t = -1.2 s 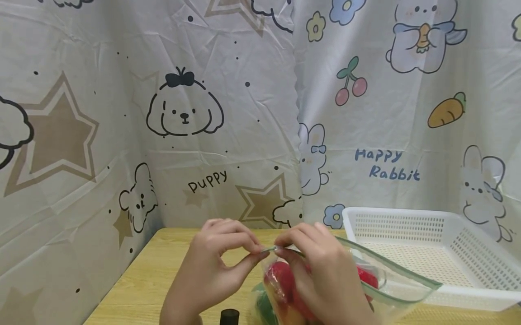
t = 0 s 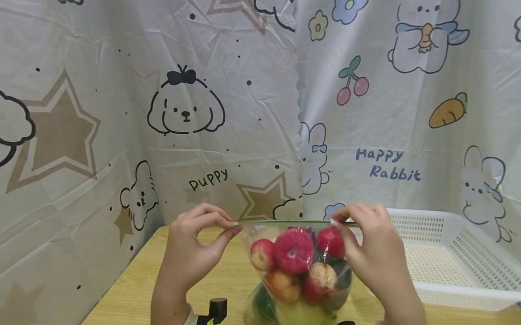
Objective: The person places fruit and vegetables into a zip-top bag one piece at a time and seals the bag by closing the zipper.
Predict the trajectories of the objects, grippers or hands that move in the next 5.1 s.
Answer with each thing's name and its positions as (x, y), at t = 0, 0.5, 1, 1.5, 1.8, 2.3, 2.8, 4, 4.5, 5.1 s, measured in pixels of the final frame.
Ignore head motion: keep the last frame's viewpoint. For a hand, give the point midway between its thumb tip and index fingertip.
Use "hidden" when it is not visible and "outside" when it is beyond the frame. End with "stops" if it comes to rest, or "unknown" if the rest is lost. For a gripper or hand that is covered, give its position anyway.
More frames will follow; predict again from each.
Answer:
clear zip-top bag of fruit and vegetables: (300, 271) (299, 270) (293, 269) (289, 267) (287, 267) (285, 268) (290, 264) (286, 265) (283, 253) (280, 248)
left hand: (234, 229) (231, 225) (225, 219) (226, 217) (225, 217) (221, 219) (222, 210) (250, 251) (261, 239) (258, 228)
right hand: (327, 221) (340, 217) unknown

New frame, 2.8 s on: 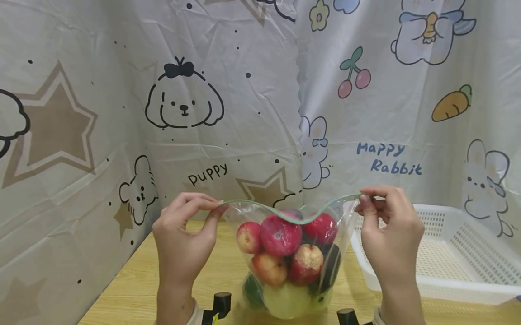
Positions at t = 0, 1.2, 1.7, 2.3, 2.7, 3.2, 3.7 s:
clear zip-top bag of fruit and vegetables: (289, 261) (285, 261) (283, 249) (280, 243) (278, 248) (284, 252) (291, 255)
left hand: (221, 207) (249, 247) (260, 235) (258, 223) (260, 226) (266, 235) (271, 239)
right hand: (354, 195) (320, 244) (301, 228) (293, 238) (295, 249) (295, 248) (303, 246)

